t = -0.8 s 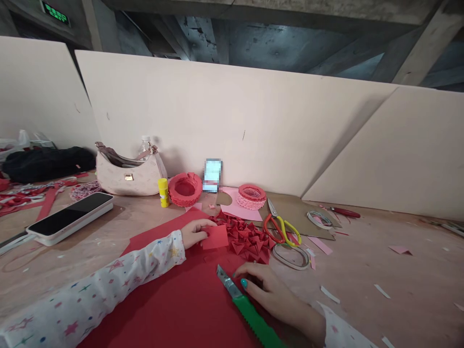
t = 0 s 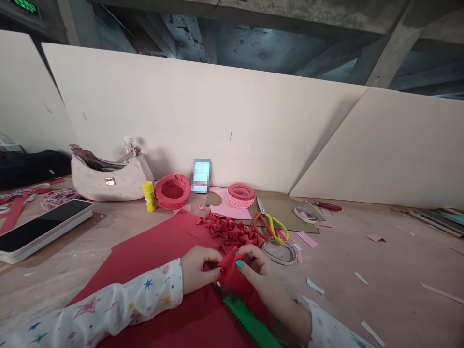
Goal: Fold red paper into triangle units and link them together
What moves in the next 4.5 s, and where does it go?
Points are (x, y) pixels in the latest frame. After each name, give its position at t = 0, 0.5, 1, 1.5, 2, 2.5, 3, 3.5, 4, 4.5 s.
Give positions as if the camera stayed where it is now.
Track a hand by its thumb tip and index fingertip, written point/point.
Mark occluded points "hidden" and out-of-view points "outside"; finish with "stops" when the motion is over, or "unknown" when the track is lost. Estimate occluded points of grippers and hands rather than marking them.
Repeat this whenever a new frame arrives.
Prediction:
small red paper piece: (231, 271) (233, 280) (223, 334) (210, 311) (201, 347) (204, 345) (205, 344) (207, 331) (202, 310) (198, 310)
left hand: (225, 272)/(223, 276) (221, 287)/(221, 299) (209, 344)/outside (197, 303)/(203, 312) (202, 326)/(188, 340) (198, 324)/(187, 344) (196, 322)/(186, 346) (193, 317)/(188, 345) (192, 303)/(187, 330) (193, 298)/(188, 318)
right hand: (238, 262)/(237, 256) (234, 264)/(231, 253) (219, 313)/(211, 298) (212, 303)/(206, 283) (201, 335)/(195, 318) (203, 332)/(197, 314) (201, 329)/(198, 310) (208, 310)/(203, 309) (206, 304)/(198, 315) (209, 310)/(201, 310)

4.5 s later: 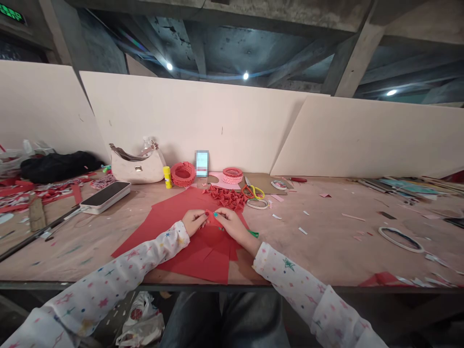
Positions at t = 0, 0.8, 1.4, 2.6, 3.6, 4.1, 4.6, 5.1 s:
left hand: (208, 215)/(206, 225) (211, 215)/(206, 228) (211, 218)/(205, 229) (211, 220)/(212, 220) (214, 222)/(216, 219) (214, 222)/(216, 219) (214, 219)/(217, 221) (218, 215)/(216, 220)
right hand: (217, 215)/(212, 217) (221, 221)/(223, 226) (224, 223)/(225, 227) (220, 222)/(214, 222) (221, 220)/(218, 218) (222, 219)/(218, 217) (221, 216)/(219, 218) (223, 211)/(222, 213)

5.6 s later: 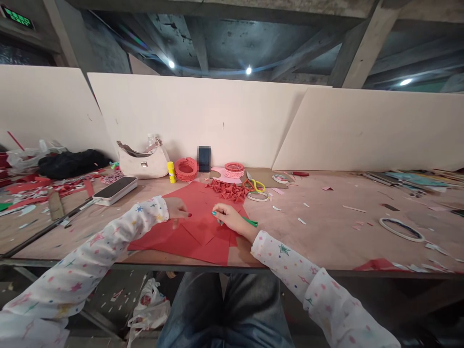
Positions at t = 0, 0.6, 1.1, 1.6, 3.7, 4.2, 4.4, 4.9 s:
small red paper piece: (215, 217) (222, 207) stops
left hand: (192, 216)/(183, 222) (224, 202)/(221, 203) (220, 207)/(223, 209) (219, 199)/(219, 203) (215, 208)/(223, 205) (218, 206)/(221, 205) (220, 205)/(221, 206) (221, 202)/(222, 202)
right hand: (214, 213)/(215, 216) (223, 204)/(220, 203) (222, 203)/(220, 199) unknown

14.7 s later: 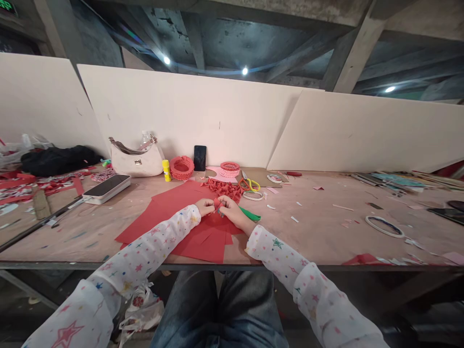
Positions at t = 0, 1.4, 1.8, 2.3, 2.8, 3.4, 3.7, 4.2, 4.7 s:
right hand: (221, 210)/(217, 204) (221, 203)/(219, 211) (220, 203)/(217, 212) (219, 204)/(218, 213) (219, 204)/(218, 214) (219, 204)/(218, 216) (218, 205)/(217, 216) (219, 205)/(219, 212) (220, 205)/(219, 213)

